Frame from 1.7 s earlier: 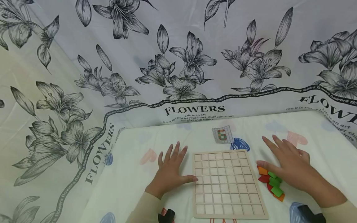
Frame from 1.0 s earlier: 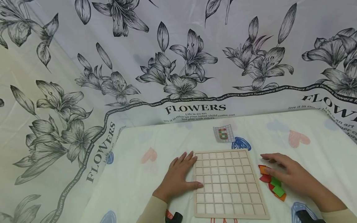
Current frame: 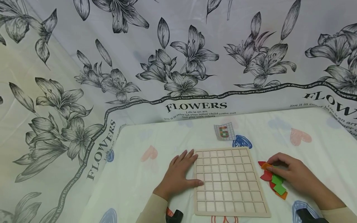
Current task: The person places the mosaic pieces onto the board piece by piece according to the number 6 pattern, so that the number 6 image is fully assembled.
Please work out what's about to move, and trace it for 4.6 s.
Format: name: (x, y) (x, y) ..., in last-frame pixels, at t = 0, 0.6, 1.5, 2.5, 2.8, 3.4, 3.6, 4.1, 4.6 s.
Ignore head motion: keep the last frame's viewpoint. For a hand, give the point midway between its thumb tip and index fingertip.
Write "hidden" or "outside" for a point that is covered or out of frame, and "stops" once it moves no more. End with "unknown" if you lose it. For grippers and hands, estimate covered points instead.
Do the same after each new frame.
orange square tile: (267, 166) (268, 163) (263, 161) (237, 154) (229, 152) (224, 154) (223, 156) (223, 161) (222, 160)
right hand: (265, 167) (266, 163) (262, 160) (235, 154) (227, 151) (222, 154) (221, 155) (221, 160) (220, 160)

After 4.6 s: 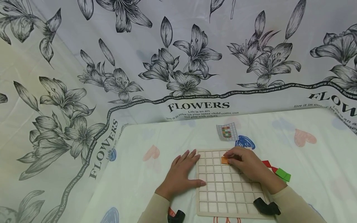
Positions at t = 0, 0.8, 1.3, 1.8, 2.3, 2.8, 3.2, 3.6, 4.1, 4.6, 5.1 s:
right hand: (222, 160) (221, 159) (221, 156) (228, 145) (243, 137) (259, 138) (266, 144) (261, 157) (262, 166) (262, 162) (263, 158)

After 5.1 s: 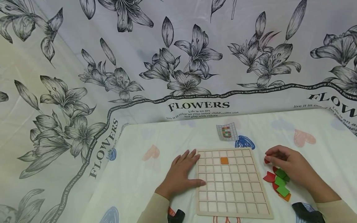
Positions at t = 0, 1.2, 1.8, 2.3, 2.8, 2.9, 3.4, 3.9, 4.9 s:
red quarter-circle tile: (267, 160) (251, 158) (232, 156) (220, 158) (218, 160) stops
right hand: (263, 157) (249, 157) (229, 154) (217, 156) (215, 159) (214, 160) (214, 159) (214, 159) (212, 155)

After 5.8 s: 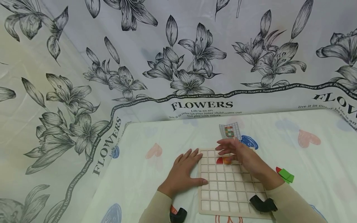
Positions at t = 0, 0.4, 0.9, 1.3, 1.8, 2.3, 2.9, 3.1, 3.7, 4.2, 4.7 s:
red quarter-circle tile: (272, 178) (272, 178) (272, 178) (272, 178) (272, 178) (272, 178) (272, 178) (271, 174) (271, 171) (273, 162) (273, 160)
right hand: (222, 141) (227, 140) (243, 136) (253, 138) (264, 147) (263, 159) (263, 174) (264, 174) (266, 173) (268, 163) (267, 162)

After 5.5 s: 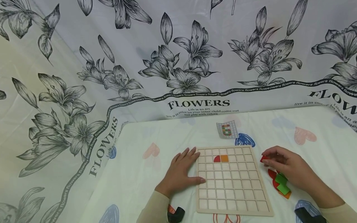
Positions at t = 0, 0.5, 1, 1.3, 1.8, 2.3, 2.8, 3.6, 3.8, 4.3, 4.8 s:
red quarter-circle tile: (264, 159) (261, 160) (252, 155) (243, 150) (233, 153) (232, 158) stops
right hand: (261, 160) (258, 159) (248, 155) (240, 150) (228, 152) (228, 158) (227, 157) (227, 158) (226, 157) (227, 153) (232, 144)

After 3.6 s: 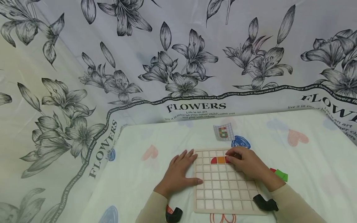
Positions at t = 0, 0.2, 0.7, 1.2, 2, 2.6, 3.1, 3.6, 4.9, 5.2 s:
right hand: (223, 158) (223, 158) (223, 154) (228, 145) (233, 140) (242, 134) (264, 133) (274, 152) (274, 169) (276, 168)

